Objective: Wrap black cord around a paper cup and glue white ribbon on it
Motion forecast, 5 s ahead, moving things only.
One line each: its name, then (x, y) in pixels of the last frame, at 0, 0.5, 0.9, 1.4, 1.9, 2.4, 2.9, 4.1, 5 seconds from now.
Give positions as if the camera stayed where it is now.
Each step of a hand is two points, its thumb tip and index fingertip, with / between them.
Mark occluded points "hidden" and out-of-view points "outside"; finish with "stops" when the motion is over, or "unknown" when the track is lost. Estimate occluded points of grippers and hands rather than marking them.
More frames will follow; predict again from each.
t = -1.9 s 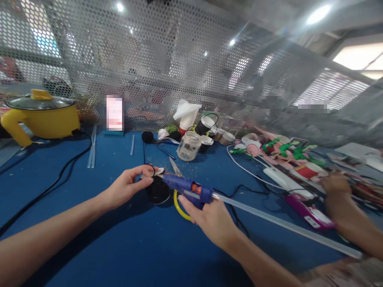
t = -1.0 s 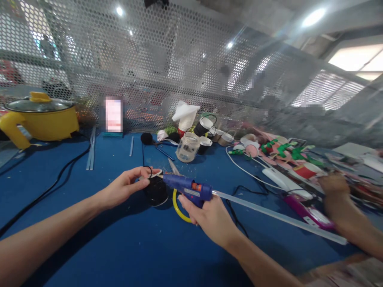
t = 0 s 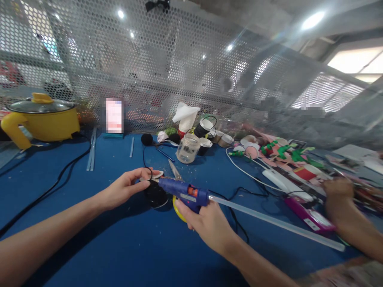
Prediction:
paper cup wrapped in black cord: (157, 192) (156, 191) (156, 191) (155, 190) (155, 190) (153, 185) (152, 186) (156, 196) (155, 200)
blue hot glue gun: (186, 193) (192, 185) (192, 187) (192, 182) (191, 182) (208, 147) (201, 141) stops
right hand: (177, 201)/(182, 209) (183, 192)/(190, 205) (182, 194)/(188, 206) (184, 189)/(191, 203) (182, 189)/(189, 204) (200, 152)/(203, 156) (193, 132)/(193, 145) (171, 174)/(173, 180) (167, 181)/(169, 185)

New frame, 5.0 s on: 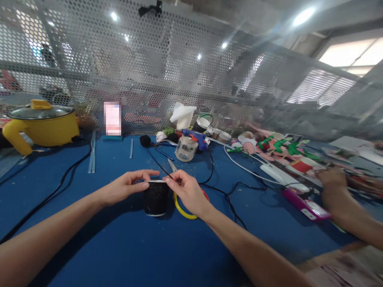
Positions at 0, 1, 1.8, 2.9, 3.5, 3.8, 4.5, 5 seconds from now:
paper cup wrapped in black cord: (156, 198) (154, 200) (155, 196) (154, 195) (153, 195) (153, 194) (158, 186) (159, 185)
left hand: (152, 183)/(148, 188) (159, 188)/(154, 190) (156, 181)/(150, 187) (156, 180)/(150, 186) (155, 180)/(150, 186) (154, 179)/(150, 185) (158, 189)/(163, 192) (156, 191)/(156, 196)
right hand: (167, 179)/(169, 183) (166, 184)/(170, 190) (178, 173)/(174, 180) (174, 180)/(174, 184) (172, 174)/(175, 186) (169, 178)/(169, 181) (162, 186)/(164, 194) (158, 190)/(163, 199)

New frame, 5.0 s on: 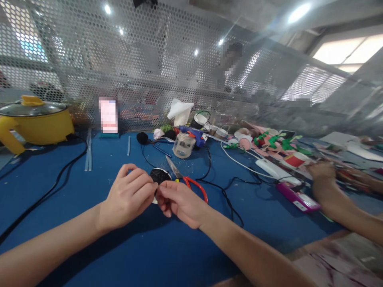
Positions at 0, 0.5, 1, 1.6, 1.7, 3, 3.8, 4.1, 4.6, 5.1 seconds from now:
paper cup wrapped in black cord: (157, 182) (155, 186) (157, 186) (155, 190) (156, 191) (162, 198) (162, 192) (161, 189) (158, 187) (158, 189)
left hand: (154, 187)/(154, 193) (138, 160)/(134, 175) (143, 167)/(136, 173) (144, 168)/(140, 173) (145, 169)/(139, 173) (160, 196)/(155, 199) (157, 186)/(153, 189) (156, 185)/(152, 188) (154, 182)/(150, 186) (155, 185)/(153, 180)
right hand: (156, 186)/(162, 195) (155, 188)/(161, 197) (169, 173)/(173, 174) (163, 178)/(167, 183) (164, 180)/(168, 184) (161, 176)/(159, 187) (160, 184)/(168, 177) (170, 173)/(174, 177) (189, 148)/(185, 150) (158, 149)/(156, 166)

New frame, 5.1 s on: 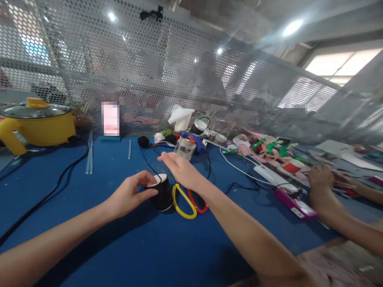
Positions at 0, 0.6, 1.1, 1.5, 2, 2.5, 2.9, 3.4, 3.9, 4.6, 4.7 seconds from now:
paper cup wrapped in black cord: (160, 193) (160, 192) (159, 193) (160, 193) (159, 194) (157, 184) stops
blue hot glue gun: (194, 140) (194, 140) (194, 140) (195, 140) (200, 131) (190, 175) (184, 183) (184, 183) (186, 179) stops
left hand: (157, 189)/(155, 184) (156, 187)/(159, 180) (155, 188)/(157, 185) (155, 190)/(154, 191) (155, 192)/(155, 192) (154, 185)/(150, 188) stops
right hand: (162, 154)/(158, 170) (171, 177)/(174, 181) (179, 178)/(181, 189) (194, 135)/(198, 144) (194, 138)/(195, 140) (179, 185)/(181, 190) (178, 192)/(179, 198) (178, 193)/(175, 193) (180, 188)/(182, 199) stops

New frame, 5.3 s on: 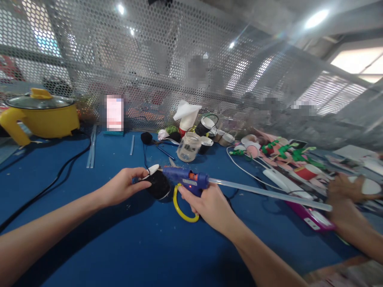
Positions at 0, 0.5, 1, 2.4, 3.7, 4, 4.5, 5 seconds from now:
paper cup wrapped in black cord: (157, 183) (157, 183) (157, 183) (157, 183) (156, 182) (155, 183) (158, 186) (159, 191)
blue hot glue gun: (187, 178) (187, 179) (187, 182) (187, 179) (203, 131) (199, 137) stops
left hand: (152, 181)/(147, 185) (152, 182)/(147, 186) (152, 182)/(147, 186) (152, 182)/(148, 186) (150, 182)/(146, 185) (149, 183)/(145, 185) (151, 189)/(151, 191) (151, 192)/(153, 197)
right hand: (181, 187)/(184, 198) (179, 188)/(181, 197) (179, 190)/(180, 199) (179, 189)/(179, 196) (197, 132)/(198, 137) (195, 131)/(196, 142) (154, 155)/(159, 175) (149, 173)/(146, 177)

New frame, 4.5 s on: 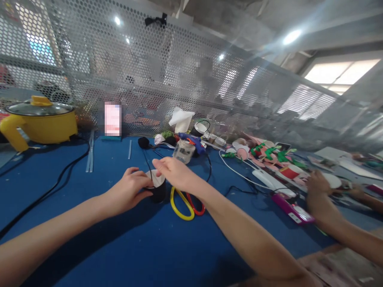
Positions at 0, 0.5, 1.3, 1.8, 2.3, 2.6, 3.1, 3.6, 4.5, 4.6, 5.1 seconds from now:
paper cup wrapped in black cord: (157, 187) (158, 192) (161, 199) (160, 198) (159, 199) (159, 199) (156, 203) (158, 195) (156, 197) (156, 197) (159, 196)
left hand: (150, 190)/(150, 192) (151, 193)/(153, 198) (157, 191)/(155, 192) (156, 192)/(153, 192) (154, 192)/(150, 194) (154, 193)/(150, 195) (151, 196)/(153, 194) (156, 191)/(153, 191) (155, 185)/(150, 192) stops
right hand: (153, 158)/(158, 177) (149, 176)/(145, 180) (175, 171)/(178, 172) (173, 174)/(176, 175) (169, 176)/(172, 178) (167, 177)/(170, 178) (164, 179)/(167, 182) (168, 178)/(168, 180) (166, 178)/(168, 179) (167, 176)/(169, 178) (165, 173)/(158, 171)

